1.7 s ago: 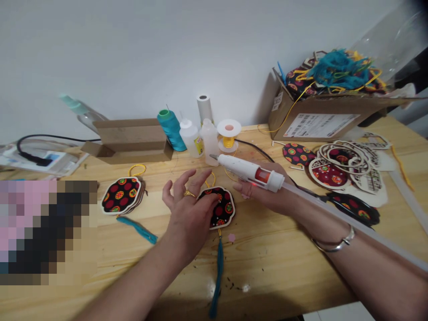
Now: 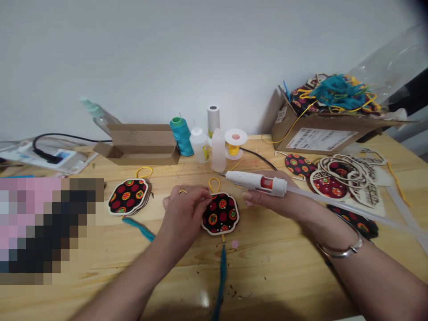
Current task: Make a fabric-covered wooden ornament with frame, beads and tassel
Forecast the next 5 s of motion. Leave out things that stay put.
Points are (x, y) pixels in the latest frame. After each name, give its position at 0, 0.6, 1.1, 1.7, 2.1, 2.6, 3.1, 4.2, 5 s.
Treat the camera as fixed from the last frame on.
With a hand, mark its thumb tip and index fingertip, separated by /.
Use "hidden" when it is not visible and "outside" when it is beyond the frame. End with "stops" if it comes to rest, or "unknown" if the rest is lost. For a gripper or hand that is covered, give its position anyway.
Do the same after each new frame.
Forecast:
white hot glue gun: (256, 182) (258, 197) (254, 201) (252, 201) (253, 201) (253, 201) (253, 201) (260, 182) (258, 184)
left hand: (207, 198)/(213, 200) (208, 199)/(214, 201) (210, 199)/(214, 201) (210, 198)/(215, 201) (211, 198)/(215, 200) (210, 199)/(215, 199) (211, 199)/(216, 199) (217, 198)/(221, 199) (219, 197)/(220, 196)
right hand: (242, 196)/(251, 198) (249, 214)/(266, 212) (244, 217)/(264, 215) (242, 217)/(262, 215) (242, 216)/(262, 215) (242, 217)/(261, 215) (244, 217)/(263, 216) (244, 195)/(254, 198) (244, 197)/(261, 199)

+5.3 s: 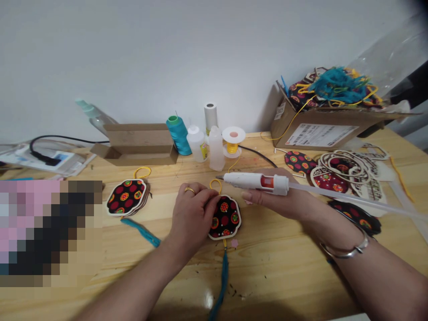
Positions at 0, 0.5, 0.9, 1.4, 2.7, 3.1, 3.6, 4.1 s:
white hot glue gun: (256, 182) (255, 183) (256, 182) (255, 181) (251, 185) (249, 187) (247, 205) (241, 219)
left hand: (217, 195)/(219, 195) (217, 195)/(218, 196) (208, 189)/(210, 182) (197, 196)/(202, 194) (211, 206)/(212, 207) (209, 206)/(212, 208) (191, 192)/(191, 195) (195, 197)/(195, 200)
right hand: (241, 196)/(259, 198) (240, 197)/(259, 198) (241, 196)/(258, 198) (238, 195)/(250, 196) (235, 200)/(248, 200) (235, 204)/(252, 204) (238, 227)/(254, 222) (231, 244)/(244, 237)

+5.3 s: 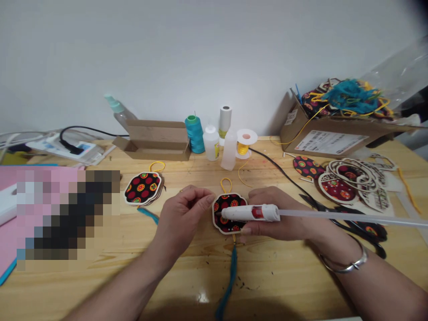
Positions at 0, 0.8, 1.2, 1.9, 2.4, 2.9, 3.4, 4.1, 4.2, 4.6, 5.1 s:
white hot glue gun: (251, 213) (252, 213) (252, 213) (278, 188) stops
left hand: (213, 195)/(214, 200) (213, 195)/(214, 200) (213, 195)/(214, 200) (218, 209)/(222, 213) (218, 211)/(222, 214) (217, 208)/(219, 205) (217, 209)/(215, 192) (217, 209)/(215, 194) (217, 209)/(215, 194) (215, 204)/(214, 193) (217, 209)/(214, 194)
right hand: (242, 233)/(257, 230) (243, 233)/(258, 230) (243, 233)/(258, 230) (273, 206)/(261, 201) (271, 206)/(263, 204) (270, 204)/(260, 202) (266, 207)/(267, 207) (263, 208)/(266, 208) (264, 208)/(265, 207) (265, 205)/(262, 203) (265, 206)/(262, 203)

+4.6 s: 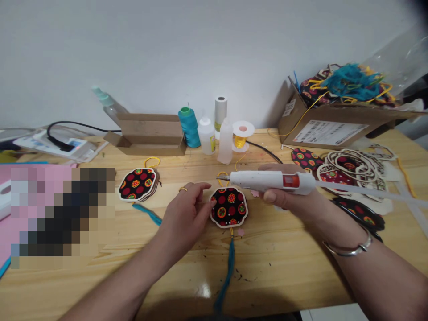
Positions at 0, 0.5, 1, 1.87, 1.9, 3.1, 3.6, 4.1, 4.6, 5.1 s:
white hot glue gun: (272, 181) (272, 181) (273, 178) (283, 159) (283, 159) (280, 162) (277, 169) (285, 174) (285, 194) (280, 196)
left hand: (211, 199)/(210, 188) (213, 203)/(211, 188) (213, 199)/(217, 196) (238, 201)/(240, 206) (238, 200)/(240, 204) (239, 203)/(240, 203) (223, 209)/(229, 213) (229, 273)/(247, 243) (236, 262)/(248, 235) (233, 267)/(248, 238)
right hand: (260, 197)/(258, 196) (260, 197)/(259, 196) (260, 191)/(257, 189) (272, 168)/(269, 174) (272, 168)/(269, 174) (266, 172)/(272, 176) (268, 183)/(272, 187) (274, 196)/(291, 194) (275, 215)/(296, 211) (271, 215)/(292, 212)

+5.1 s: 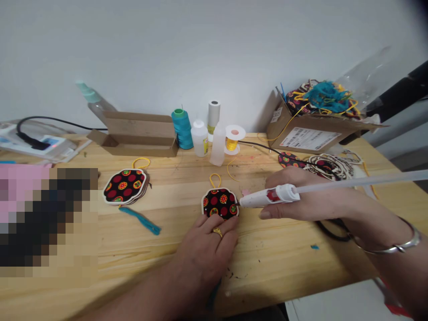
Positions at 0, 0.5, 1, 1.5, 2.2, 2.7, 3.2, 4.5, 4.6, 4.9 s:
white hot glue gun: (269, 196) (267, 197) (265, 200) (263, 200) (260, 200) (260, 199) (265, 197) (279, 167) (273, 163) (273, 167)
left hand: (225, 267)/(239, 237) (220, 275)/(236, 237) (220, 279)/(236, 236) (221, 277)/(236, 237) (219, 273)/(234, 236) (221, 275)/(235, 236) (222, 272)/(235, 238) (223, 220)/(230, 226) (220, 210)/(227, 215) (228, 198)/(232, 204)
right hand: (261, 214)/(279, 211) (258, 215)/(276, 211) (257, 216)/(276, 209) (254, 214)/(275, 210) (253, 212)/(277, 211) (251, 214)/(277, 210) (258, 213)/(274, 210) (265, 178)/(263, 182) (260, 173)/(256, 176) (263, 172)/(254, 172)

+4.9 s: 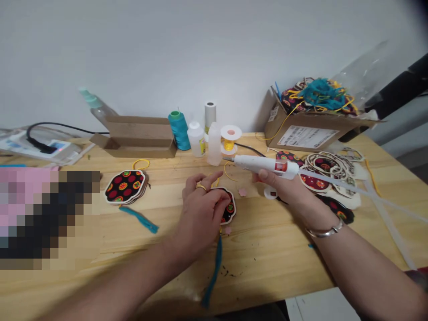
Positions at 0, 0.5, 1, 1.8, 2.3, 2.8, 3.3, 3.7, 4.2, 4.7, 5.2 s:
white hot glue gun: (266, 166) (271, 166) (269, 168) (267, 170) (265, 170) (266, 170) (265, 170) (264, 171) (263, 175) (249, 201) (247, 202)
left hand: (223, 197)/(228, 203) (228, 199)/(231, 204) (228, 199)/(231, 201) (226, 201)/(229, 205) (227, 202)/(230, 203) (206, 196)/(211, 198) (221, 197)/(224, 201) (220, 197)/(224, 201) (211, 187)/(213, 191) (199, 186)/(199, 190) (199, 187)/(201, 190)
right hand: (256, 171)/(249, 172) (260, 174)/(259, 179) (257, 175)/(250, 177) (257, 178)/(251, 185) (256, 179)/(254, 188) (255, 176)/(251, 182) (254, 178)/(250, 187) (254, 179)/(251, 186) (253, 185)/(249, 190) (240, 218)/(256, 213) (238, 218)/(252, 212)

